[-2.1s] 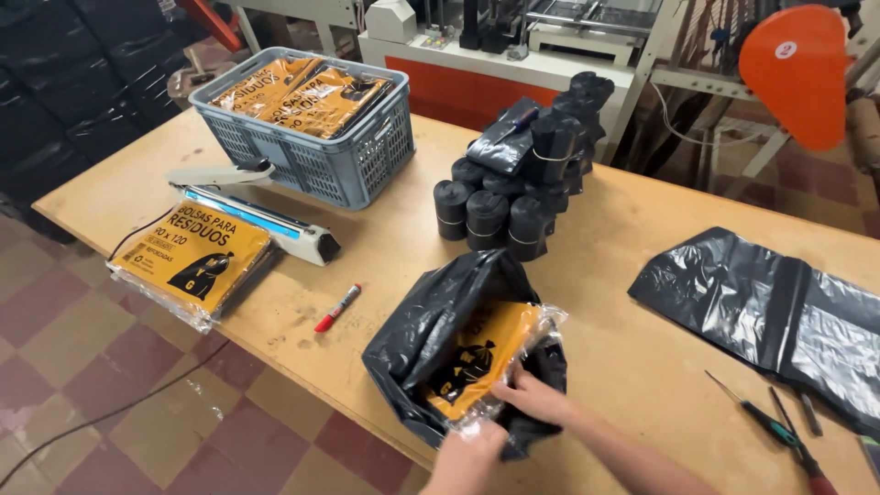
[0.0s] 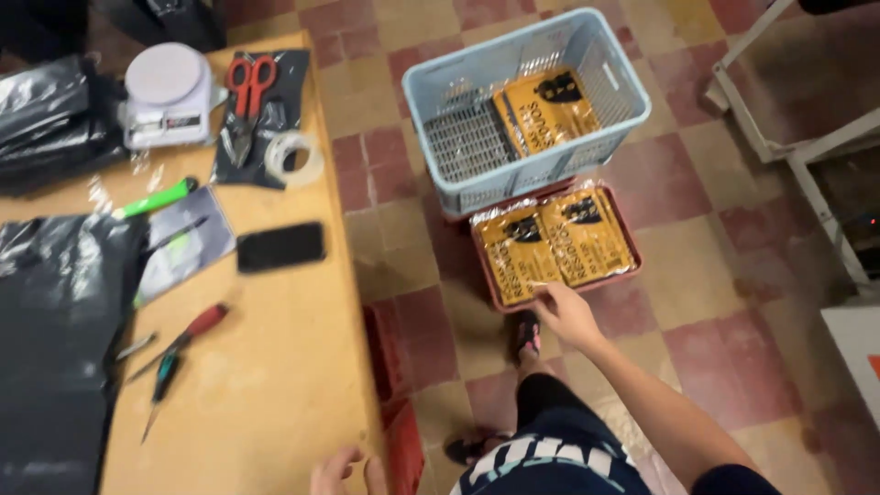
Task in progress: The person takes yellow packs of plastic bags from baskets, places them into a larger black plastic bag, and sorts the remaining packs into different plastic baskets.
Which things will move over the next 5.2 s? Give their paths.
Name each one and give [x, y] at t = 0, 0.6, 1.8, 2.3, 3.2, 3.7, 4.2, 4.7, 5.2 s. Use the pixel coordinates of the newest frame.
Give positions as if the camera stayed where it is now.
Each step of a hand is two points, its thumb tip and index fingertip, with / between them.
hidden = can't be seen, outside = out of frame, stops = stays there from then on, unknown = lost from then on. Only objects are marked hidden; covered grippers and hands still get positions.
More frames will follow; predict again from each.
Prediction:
stack of yellow bag packs: [547, 113] [547, 113] [563, 119] [564, 100] outside [492, 190] [308, 458] [279, 460] [289, 469]
left hand: [369, 458]/[355, 450] [495, 181]/[490, 182] [539, 101]/[512, 116] [535, 66]/[512, 99] outside/[577, 18] [483, 112]/[487, 130] [168, 413]/[174, 419] [335, 397]/[294, 401] [530, 339]/[519, 329]
right hand: [537, 303]/[537, 297] [527, 174]/[533, 149] [541, 159]/[549, 156] [542, 149]/[551, 152] [575, 113]/[591, 102] [507, 216]/[473, 193] [378, 473]/[394, 474] [437, 360]/[433, 359] [647, 107]/[662, 100]

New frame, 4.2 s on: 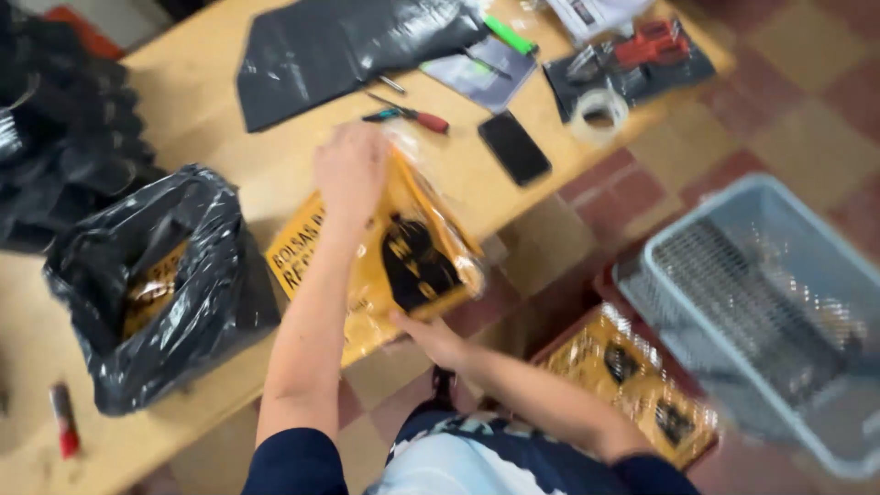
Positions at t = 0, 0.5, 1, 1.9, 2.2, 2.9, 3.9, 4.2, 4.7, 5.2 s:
light blue plastic basket: [763, 323] [763, 323] [763, 323] [779, 310] [771, 356] outside outside outside [310, 441] [309, 429]
stack of yellow bag packs: [374, 254] [356, 232] [351, 242] stops
left hand: [378, 138]/[375, 144] [416, 254]/[401, 223] [535, 413]/[538, 398] outside outside outside outside outside [275, 477]/[247, 449] [298, 435]/[281, 416]
right hand: [380, 315]/[381, 328] [477, 329]/[474, 325] [867, 476]/outside [844, 431]/[861, 421] [817, 455]/[835, 460] outside outside outside outside [337, 462]/[344, 468]

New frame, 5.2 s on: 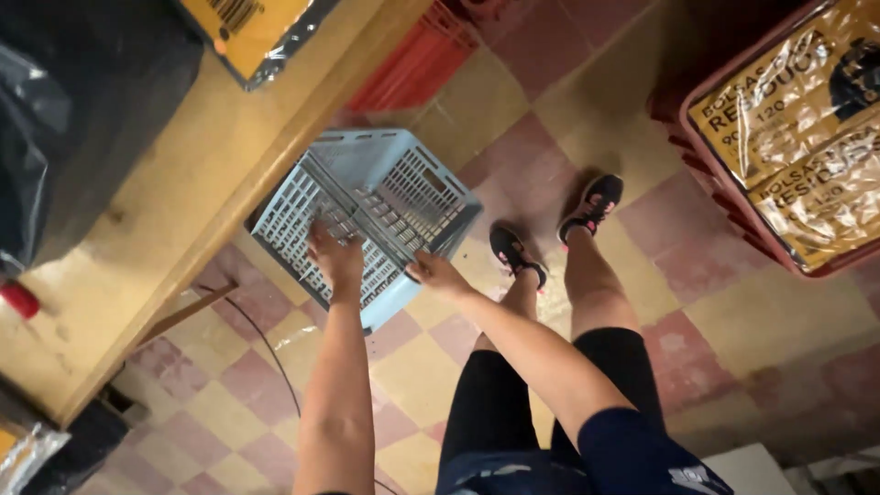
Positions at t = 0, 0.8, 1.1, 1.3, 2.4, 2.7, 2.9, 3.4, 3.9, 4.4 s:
light blue plastic basket: [364, 223] [356, 153] [347, 155] stops
left hand: [348, 241]/[319, 221] [331, 185]/[313, 156] [385, 205]/[370, 191] [530, 394]/[525, 376] outside outside outside outside outside outside
right hand: [406, 267]/[415, 269] [402, 212]/[409, 194] [469, 255]/[476, 263] [554, 265]/[548, 278] outside outside outside outside outside outside

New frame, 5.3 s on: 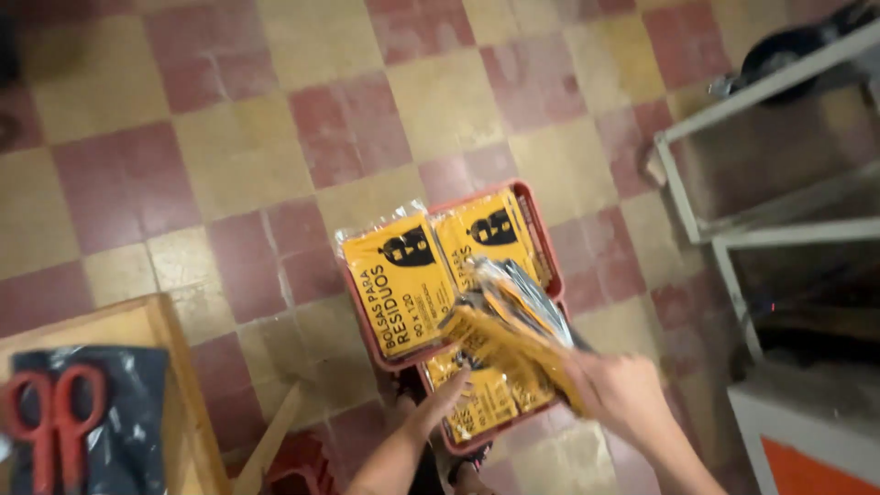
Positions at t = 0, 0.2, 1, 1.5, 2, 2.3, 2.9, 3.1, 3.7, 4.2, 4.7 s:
stack of yellow bag packs: [516, 337] [543, 399] outside outside outside outside outside outside outside outside outside
left hand: [466, 362]/[473, 378] [440, 371]/[515, 360] outside outside outside outside outside outside outside outside outside
right hand: [569, 366]/[582, 382] [624, 447]/[637, 480] outside outside outside outside outside outside outside outside outside

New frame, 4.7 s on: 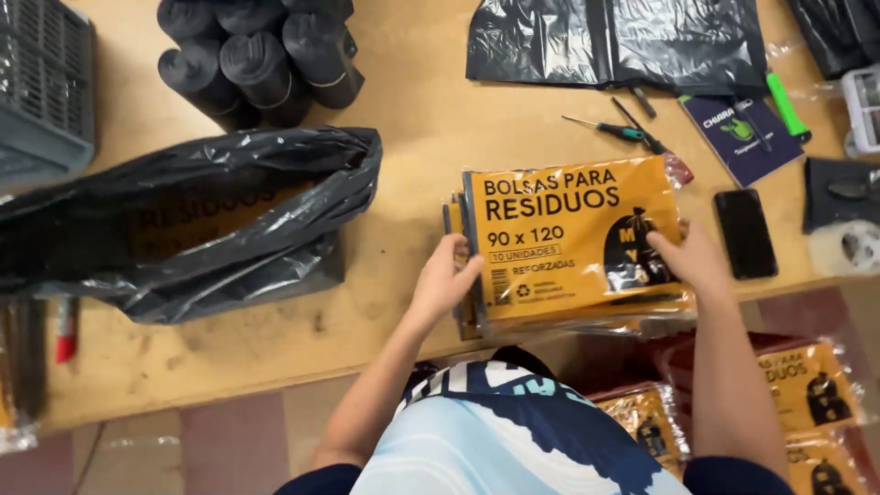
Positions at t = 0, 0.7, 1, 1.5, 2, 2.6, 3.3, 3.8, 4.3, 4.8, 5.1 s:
stack of yellow bag packs: [575, 241] [594, 240] [597, 237] [587, 239] [623, 242] [601, 249] [573, 249] [528, 298] [492, 326] [489, 314] [492, 280]
left hand: [482, 256]/[469, 241] [501, 261]/[484, 261] [515, 244]/[492, 253] [498, 260]/[477, 256] [568, 275]/[550, 265] [523, 248]/[497, 245] [495, 262]/[458, 257] [467, 332]/[434, 326] [445, 374]/[420, 369] [423, 345]/[398, 339] [417, 251]/[410, 246]
right hand: [649, 234]/[676, 224] [691, 252]/[697, 258] [686, 250]/[692, 254] [657, 247]/[680, 209] [665, 240]/[672, 225] [675, 264]/[676, 252] [643, 258]/[663, 231] [580, 283]/[587, 236] [514, 277]/[531, 262] [538, 290]/[529, 273] [537, 309]/[526, 312]

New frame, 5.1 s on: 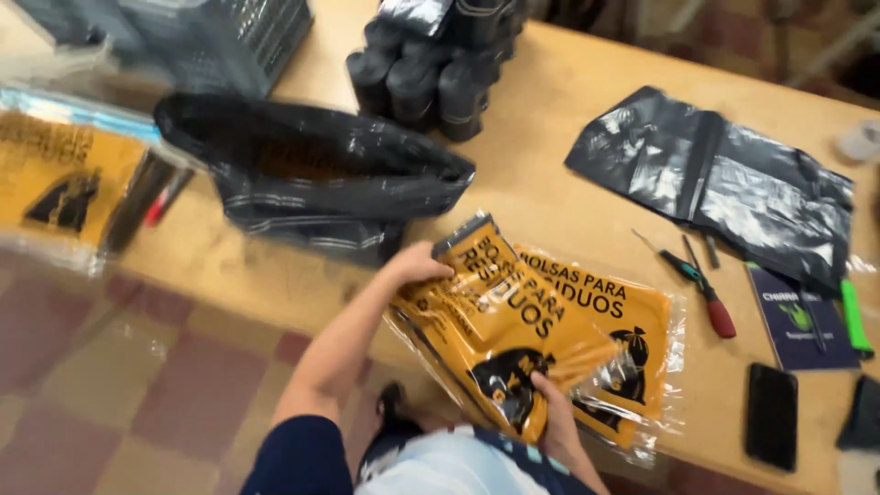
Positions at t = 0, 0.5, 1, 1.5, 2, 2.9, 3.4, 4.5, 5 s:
large black plastic bag: [316, 176] [316, 176] [316, 176] [316, 176] [316, 176] [316, 176] [331, 150] [281, 169] [308, 181]
stack of yellow bag packs: [502, 330] [470, 345] [460, 350] [435, 378] [377, 411] [345, 227] [346, 238] [326, 174] [346, 178]
left hand: [452, 272]/[448, 268] [390, 360]/[376, 359] [419, 374]/[405, 357] [380, 405]/[373, 385] [346, 437]/[332, 407] [315, 178]/[337, 169] [319, 152]/[322, 141] [328, 233]/[323, 244] [395, 222]/[390, 224]
right hand: [530, 375]/[519, 375] [480, 396]/[468, 388] [449, 410]/[453, 418] [531, 424]/[502, 403] [389, 420]/[404, 394] [359, 255]/[370, 256] [355, 270]/[359, 274] [265, 222]/[290, 232] [334, 268]/[338, 275]

